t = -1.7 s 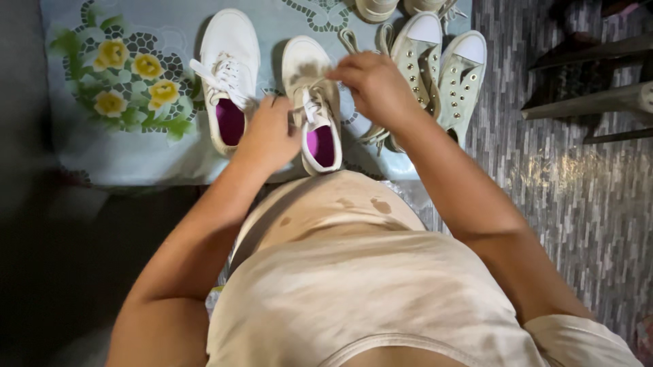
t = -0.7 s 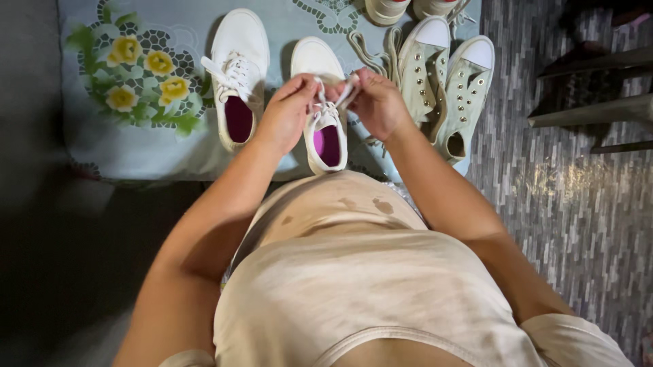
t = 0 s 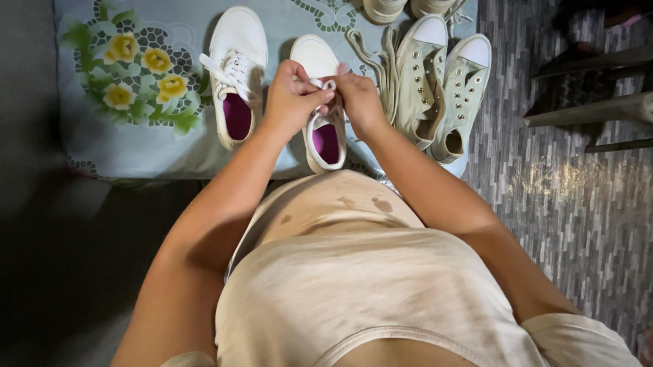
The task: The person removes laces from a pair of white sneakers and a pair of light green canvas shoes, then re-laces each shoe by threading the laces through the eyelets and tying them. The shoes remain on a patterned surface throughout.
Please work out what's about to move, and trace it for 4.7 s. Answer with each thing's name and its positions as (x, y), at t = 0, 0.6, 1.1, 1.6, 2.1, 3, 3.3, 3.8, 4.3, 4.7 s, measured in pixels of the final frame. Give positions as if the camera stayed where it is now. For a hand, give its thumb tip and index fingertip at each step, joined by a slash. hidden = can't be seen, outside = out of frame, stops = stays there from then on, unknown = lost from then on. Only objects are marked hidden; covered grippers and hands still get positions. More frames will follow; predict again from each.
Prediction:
white sneaker with purple insole: (237, 76) (237, 76) (237, 76) (243, 89) outside outside outside outside (97, 31) (105, 49)
white sneaker with purple insole: (320, 106) (322, 103) (324, 111) (323, 112) outside outside outside outside (189, 28) (182, 48)
left hand: (329, 92)/(306, 77) (318, 92)/(309, 73) (288, 119)/(295, 116) (250, 166)/(248, 143) (316, 93)/(318, 84) (328, 40)/(333, 24) (319, 42)/(323, 38) (282, 59)/(289, 49) (162, 129)/(155, 115) (159, 138)/(150, 124)
right hand: (338, 75)/(321, 82) (334, 104)/(331, 95) (352, 117)/(357, 111) (331, 190)/(332, 170) (357, 109)/(362, 102) (371, 67)/(374, 54) (367, 69)/(367, 56) (340, 83)/(343, 74) (220, 130)/(221, 123) (198, 134)/(202, 124)

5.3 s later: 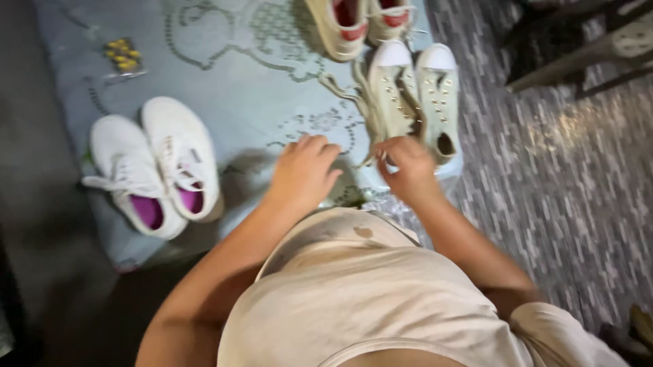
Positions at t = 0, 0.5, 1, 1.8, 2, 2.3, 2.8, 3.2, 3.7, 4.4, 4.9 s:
light green canvas shoe: (394, 94) (394, 94) (406, 118) (285, 155) (293, 131) stops
light green canvas shoe: (438, 102) (451, 107) (453, 119) (328, 137) (352, 130) stops
light green shoelace: (355, 102) (356, 100) (339, 95) (263, 110) (316, 118) (399, 121) (377, 130) (454, 77) (510, 72) (391, 51) (306, 36)
light green shoelace: (369, 107) (373, 99) (359, 96) (268, 116) (321, 122) (411, 122) (398, 112) (415, 95) (409, 133) (407, 107) (407, 107)
left hand: (336, 177)/(335, 151) (379, 161)/(367, 115) (335, 126)/(334, 112) (263, 116)/(270, 87) (315, 132)/(326, 95) (403, 172)/(399, 126) (368, 169)/(377, 142) (391, 120)/(392, 124) (384, 93)/(387, 102) (257, 39)/(248, 33) (272, 92)/(262, 67)
right hand: (373, 158)/(373, 147) (402, 179)/(416, 155) (404, 183)/(415, 171) (303, 212)/(306, 197) (323, 201)/(324, 179) (409, 127)/(397, 124) (392, 163)/(399, 160) (535, 53)/(532, 53) outside (586, 25)/(585, 25) (361, 73)/(366, 71)

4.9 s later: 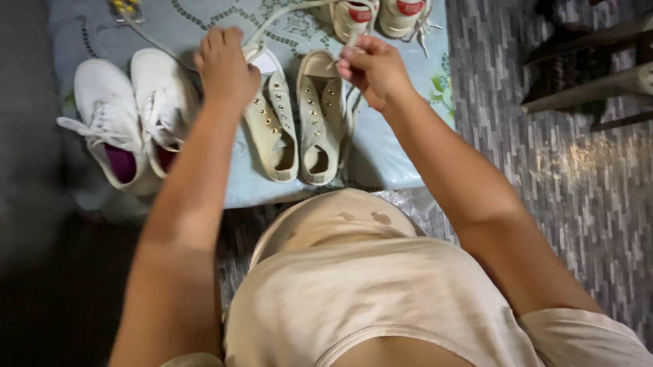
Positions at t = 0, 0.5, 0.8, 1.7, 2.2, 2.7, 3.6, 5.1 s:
light green canvas shoe: (272, 120) (282, 117) (282, 121) (282, 120) (283, 122) (279, 123) (254, 129) (271, 121)
light green shoelace: (291, 10) (287, 22) (286, 24) (282, 24) (280, 25) (278, 36) (250, 67) (257, 83)
left hand: (256, 71)/(244, 44) (286, 97)/(283, 91) (286, 99)/(283, 92) (284, 98)/(282, 90) (281, 100)/(280, 91) (296, 114)/(286, 104) (233, 22)/(241, 31) (247, 68)/(257, 72)
right hand: (348, 52)/(353, 50) (300, 77)/(308, 70) (298, 81)/(306, 71) (294, 82)/(304, 66) (288, 86)/(303, 65) (309, 114)/(320, 118) (264, 105)/(267, 83) (276, 96)/(276, 100)

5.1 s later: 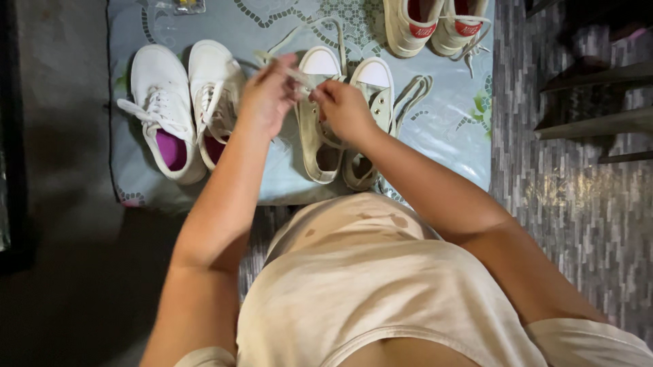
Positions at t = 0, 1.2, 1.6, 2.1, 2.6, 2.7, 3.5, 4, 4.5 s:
light green shoelace: (298, 80) (294, 77) (295, 76) (296, 75) (323, 97) (329, 105) (325, 149) (335, 125) (341, 135)
left hand: (290, 64)/(298, 69) (305, 81)/(295, 77) (305, 83)/(299, 80) (320, 90)/(298, 70) (310, 90)/(283, 66) (310, 90)/(280, 66) (318, 94)/(317, 63) (319, 139)/(314, 133) (320, 192)/(312, 189)
right hand: (315, 94)/(314, 98) (318, 90)/(322, 88) (325, 91)/(320, 83) (323, 91)/(320, 87) (337, 109)/(341, 105) (363, 134)/(362, 126) (389, 208)/(378, 212) (344, 155)/(348, 150) (373, 193)/(374, 194)

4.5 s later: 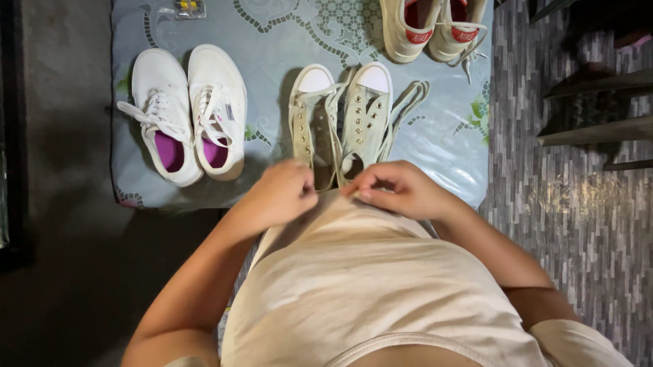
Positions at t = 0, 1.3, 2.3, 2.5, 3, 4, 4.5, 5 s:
light green canvas shoe: (313, 124) (299, 110) (296, 120) (293, 125) (310, 127) stops
light green shoelace: (333, 138) (312, 95) (314, 116) (312, 120) (314, 119) (358, 74) outside outside
left hand: (312, 194)/(304, 191) (299, 141)/(299, 118) (304, 171)/(300, 171) (300, 187)/(295, 187) (310, 164)/(309, 165) outside unknown
right hand: (364, 195)/(365, 196) (324, 144)/(326, 138) (343, 190)/(341, 184) (352, 195)/(353, 191) (335, 165)/(331, 164) outside outside unknown

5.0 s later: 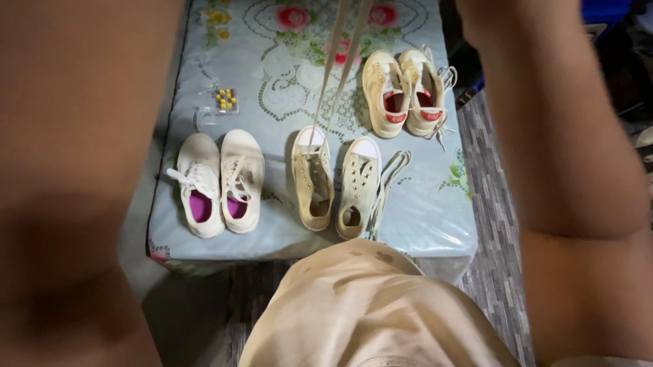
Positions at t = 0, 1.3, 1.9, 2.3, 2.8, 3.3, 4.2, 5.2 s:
light green canvas shoe: (312, 177) (332, 158) (321, 154) (321, 154) (321, 154) (331, 144) (324, 165) (331, 168)
light green canvas shoe: (358, 188) (392, 157) (378, 144) stops
light green shoelace: (337, 66) (327, 152) (345, 178) (341, 179) (379, 135) (356, 118) (347, 105) (305, 143)
left hand: (258, 41)/(280, 34) (335, 166)/(324, 162) (352, 193)/(344, 201) (326, 168)/(330, 171) (348, 197)/(346, 201) (353, 160)/(353, 153) (324, 158)/(317, 148) (315, 149)/(315, 142)

